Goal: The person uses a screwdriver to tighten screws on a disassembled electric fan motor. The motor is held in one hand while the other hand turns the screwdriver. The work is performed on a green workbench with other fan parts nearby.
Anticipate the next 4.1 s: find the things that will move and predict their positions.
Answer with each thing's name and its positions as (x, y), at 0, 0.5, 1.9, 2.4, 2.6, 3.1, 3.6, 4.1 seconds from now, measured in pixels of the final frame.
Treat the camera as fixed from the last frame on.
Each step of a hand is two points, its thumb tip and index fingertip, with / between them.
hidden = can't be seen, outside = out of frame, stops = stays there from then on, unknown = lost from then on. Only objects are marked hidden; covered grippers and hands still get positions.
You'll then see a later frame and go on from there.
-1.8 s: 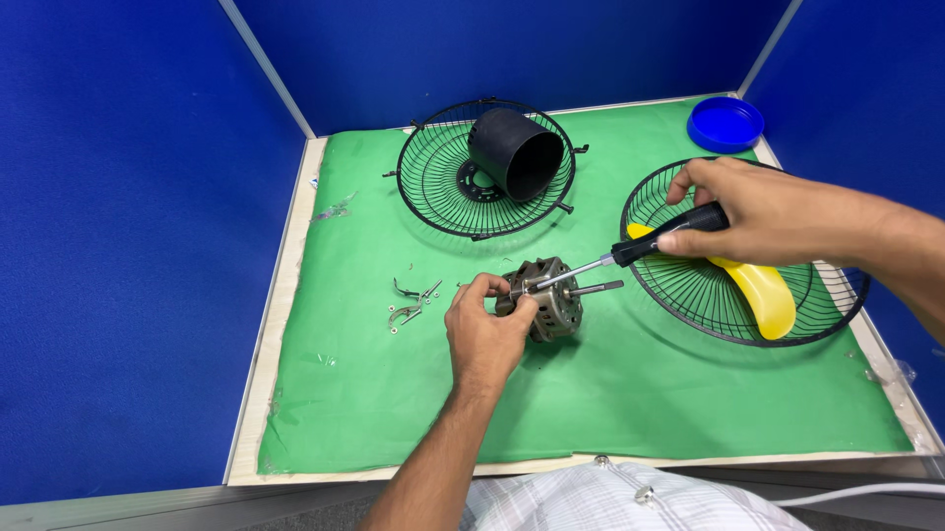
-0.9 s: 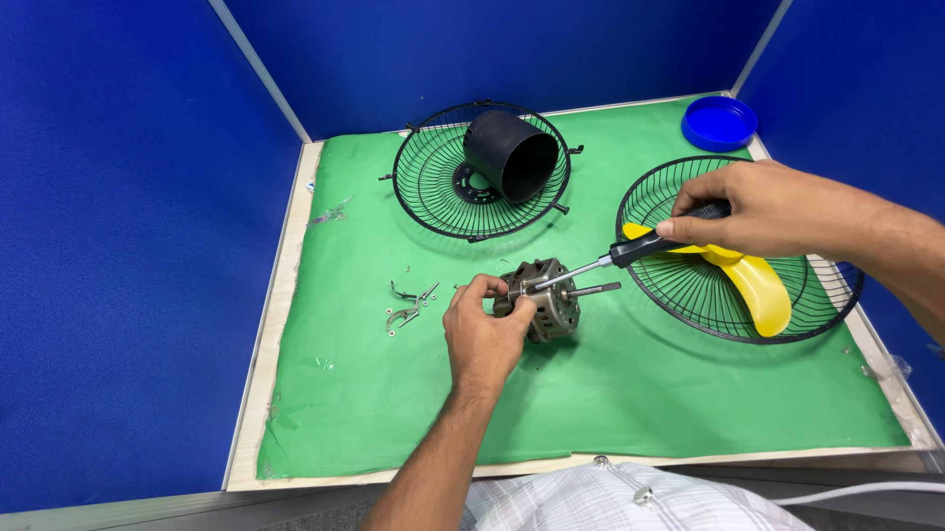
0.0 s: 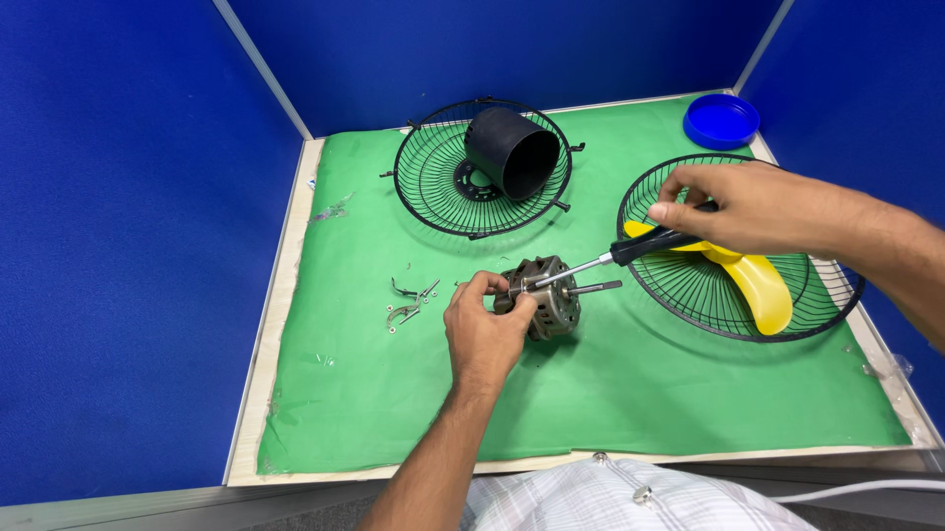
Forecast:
black-handled screwdriver: (629, 251) (628, 252) (633, 255) (635, 270) (629, 267) (626, 266) (635, 274) (631, 276)
right hand: (656, 218)/(675, 205) (660, 223)/(688, 228) (668, 276)/(648, 232) (653, 266)/(659, 288) (640, 285)/(655, 263) (645, 268)/(647, 266) (627, 279)/(660, 282) (621, 287)/(633, 287)

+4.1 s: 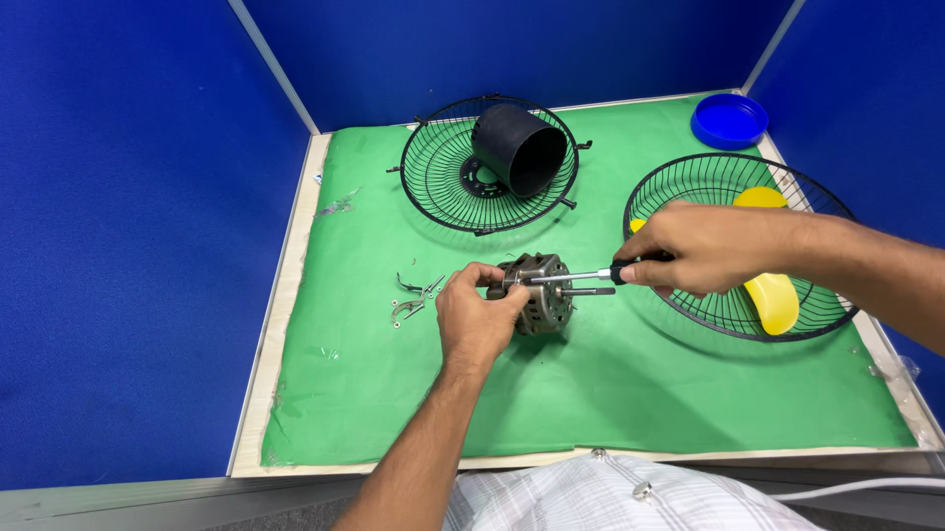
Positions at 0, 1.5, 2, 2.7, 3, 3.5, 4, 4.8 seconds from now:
black-handled screwdriver: (629, 271) (658, 257) (599, 268) (561, 264) stops
metal fan motor: (536, 294) (534, 296) (526, 296) (508, 304) (488, 308) (445, 322) (439, 322) (458, 322)
long silver screw: (436, 285) (436, 285) (436, 285) (436, 285) (436, 285) (436, 285) (437, 274) (494, 251)
left hand: (520, 289)/(500, 283) (524, 297)/(505, 285) (512, 300)/(491, 292) (480, 319)/(458, 287) (479, 301)/(461, 302) (446, 328)/(425, 307) (436, 332)/(418, 310) (464, 333)/(439, 304)
right hand: (619, 282)/(631, 282) (641, 236)/(635, 261) (592, 282)/(597, 252) (532, 258)/(531, 258) (483, 283)/(478, 277) (452, 262)/(449, 262) (429, 281)/(419, 269) (482, 246)/(480, 241)

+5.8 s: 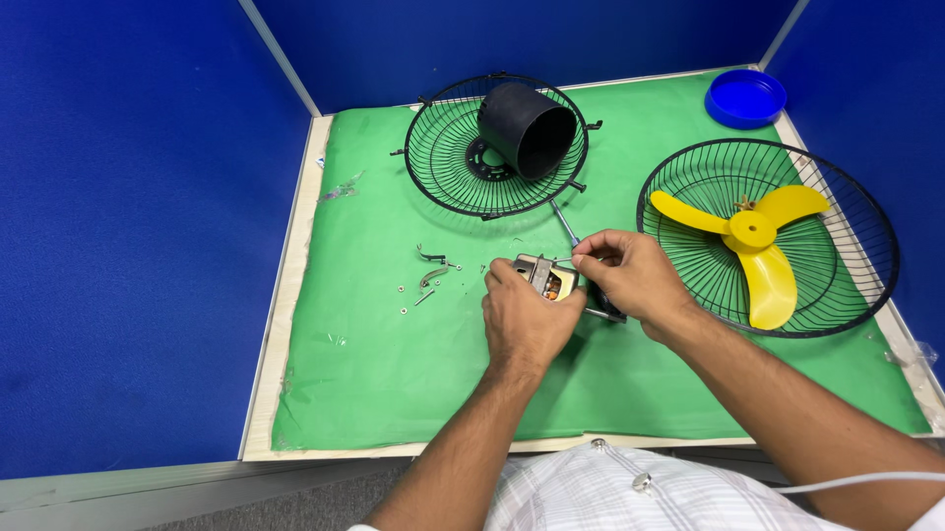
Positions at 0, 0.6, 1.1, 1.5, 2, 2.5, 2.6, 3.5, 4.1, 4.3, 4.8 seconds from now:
metal fan motor: (545, 286) (561, 295) (568, 290) (569, 279) (546, 284) stops
long silver screw: (565, 267) (582, 280) (588, 271) (599, 268) (563, 263) hidden hidden hidden hidden hidden hidden
small metal nut: (421, 292) (421, 292) (421, 292) (421, 292) (421, 292) (421, 292) (421, 292) (421, 292) (426, 281) (432, 274) (521, 246)
left hand: (579, 291)/(512, 269) (609, 334)/(532, 268) (581, 342)/(544, 259) (573, 331)/(560, 251) (576, 331)/(518, 256) (570, 315)/(508, 256) (562, 317)/(511, 257) (413, 299)/(399, 286) (440, 284)/(430, 270) (441, 279)/(434, 272) (517, 249)/(513, 245)
right hand: (575, 259)/(573, 259) (589, 278)/(588, 285) (596, 284)/(592, 283) (607, 279)/(602, 267) (571, 283)/(575, 263) (549, 270)/(559, 236) (542, 266)/(556, 231) (532, 279)/(554, 239) stops

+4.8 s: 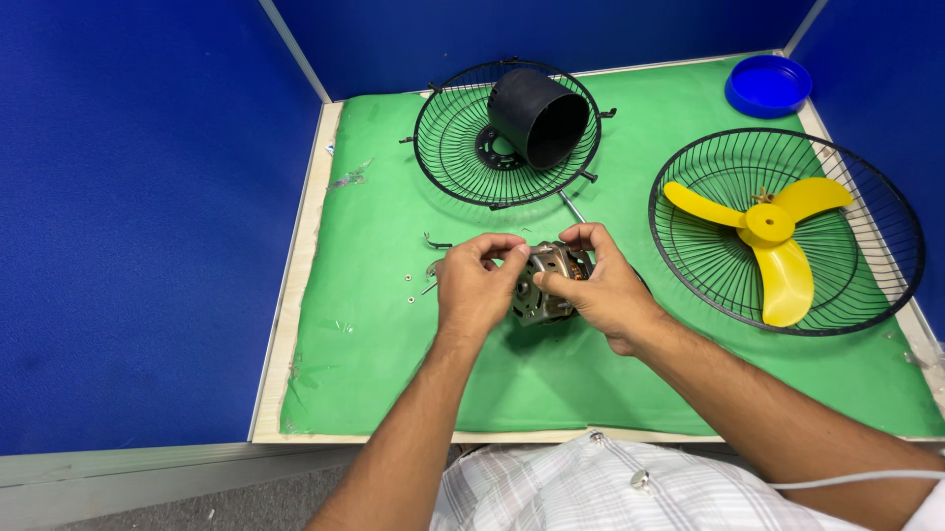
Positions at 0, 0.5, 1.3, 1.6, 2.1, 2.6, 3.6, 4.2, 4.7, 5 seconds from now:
left hand: (523, 250)/(519, 247) (539, 246)/(530, 249) (533, 249)/(530, 242) (531, 249)/(525, 247) (531, 249)/(526, 238) (529, 243)/(517, 239) (535, 248)/(530, 236) (529, 249)/(519, 236) (533, 248)/(513, 231) (533, 246)/(520, 228)

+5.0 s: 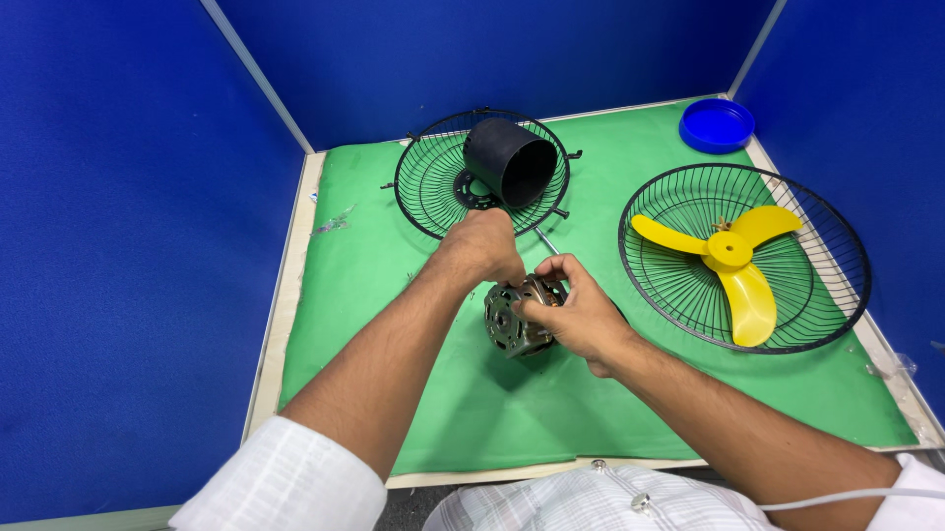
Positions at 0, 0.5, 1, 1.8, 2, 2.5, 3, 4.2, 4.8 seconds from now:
left hand: (511, 284)/(498, 267) (519, 287)/(502, 266) (516, 285)/(511, 259) (515, 299)/(507, 275) (517, 295)/(519, 278) (511, 301)/(510, 265) (520, 290)/(525, 277) (505, 291)/(498, 281) (504, 291)/(507, 280)
right hand: (518, 309)/(535, 276) (519, 308)/(535, 278) (516, 306)/(534, 276) (520, 304)/(536, 274) (519, 307)/(536, 277) (521, 305)/(536, 273) (517, 299)/(536, 274) (499, 310)/(520, 275) (587, 272)/(590, 236)

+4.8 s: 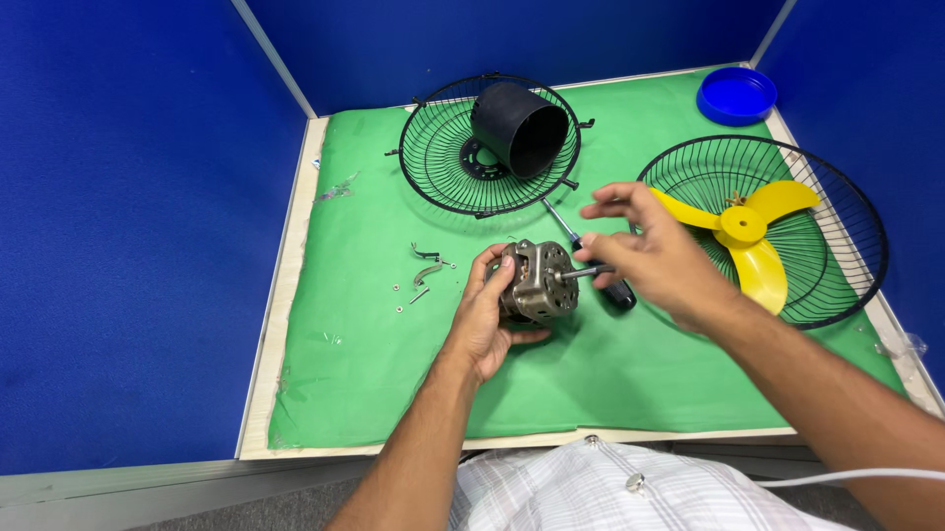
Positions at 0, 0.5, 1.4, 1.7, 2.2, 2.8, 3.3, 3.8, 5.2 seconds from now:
black-handled screwdriver: (585, 251) (579, 249) (632, 231) (614, 243) (605, 241) (617, 236) (621, 228) (628, 229) (651, 241)
metal fan motor: (536, 283) (543, 290) (538, 288) (543, 290) (544, 290) (547, 287) (550, 288) (551, 288) (557, 289)
left hand: (509, 259)/(512, 249) (507, 273)/(512, 251) (497, 272)/(505, 252) (505, 272)/(514, 253) (505, 272)/(514, 254) (510, 269)/(517, 253) (516, 271)/(523, 253) (523, 270)/(525, 252) (531, 270)/(535, 251)
right hand: (596, 241)/(600, 204) (599, 283)/(600, 247) (684, 244)/(667, 217) (659, 256)/(636, 225) (639, 246)/(629, 221) (666, 259)/(648, 202) (645, 239)/(669, 176) (660, 212)/(687, 181) (676, 258)/(699, 189)

